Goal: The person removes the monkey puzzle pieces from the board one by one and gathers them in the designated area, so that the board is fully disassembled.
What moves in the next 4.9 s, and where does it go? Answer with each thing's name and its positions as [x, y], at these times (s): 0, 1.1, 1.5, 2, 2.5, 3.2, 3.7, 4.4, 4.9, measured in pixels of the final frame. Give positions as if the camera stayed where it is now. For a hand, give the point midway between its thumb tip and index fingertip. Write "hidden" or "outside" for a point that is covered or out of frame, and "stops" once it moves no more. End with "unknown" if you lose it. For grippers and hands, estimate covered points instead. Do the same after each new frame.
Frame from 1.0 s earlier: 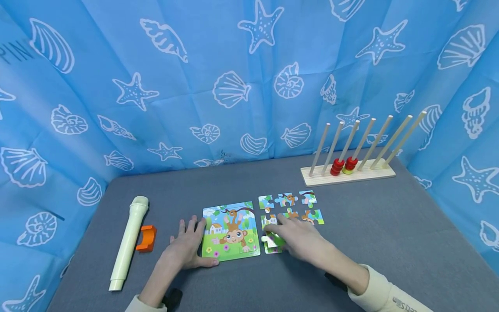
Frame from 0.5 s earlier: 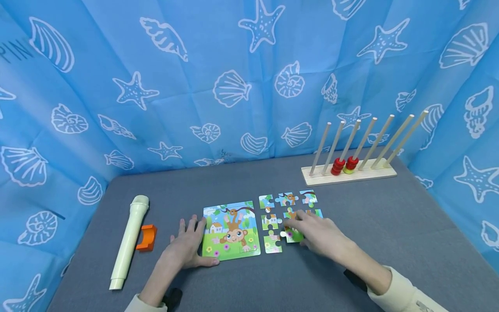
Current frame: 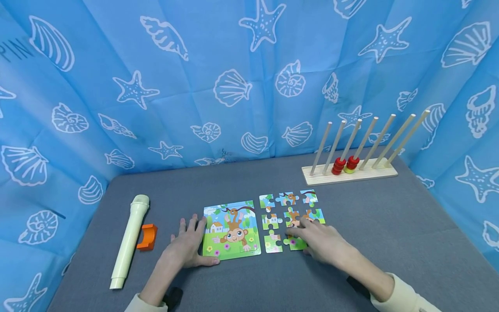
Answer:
right hand: [299, 245] [300, 246] [291, 241] [274, 243] [261, 245] [247, 250] stops

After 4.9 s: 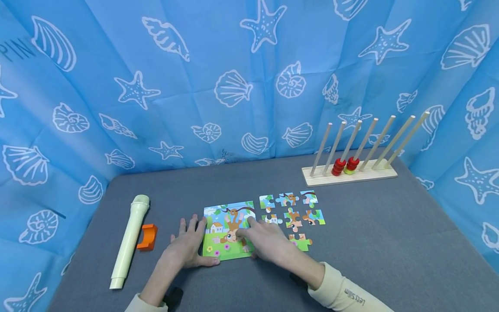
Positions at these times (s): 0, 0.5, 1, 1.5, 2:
green corner puzzle piece: [248, 246] [249, 245] [266, 240] [295, 240] hidden
right hand: [249, 250] [250, 245] [269, 241] [297, 245] unknown

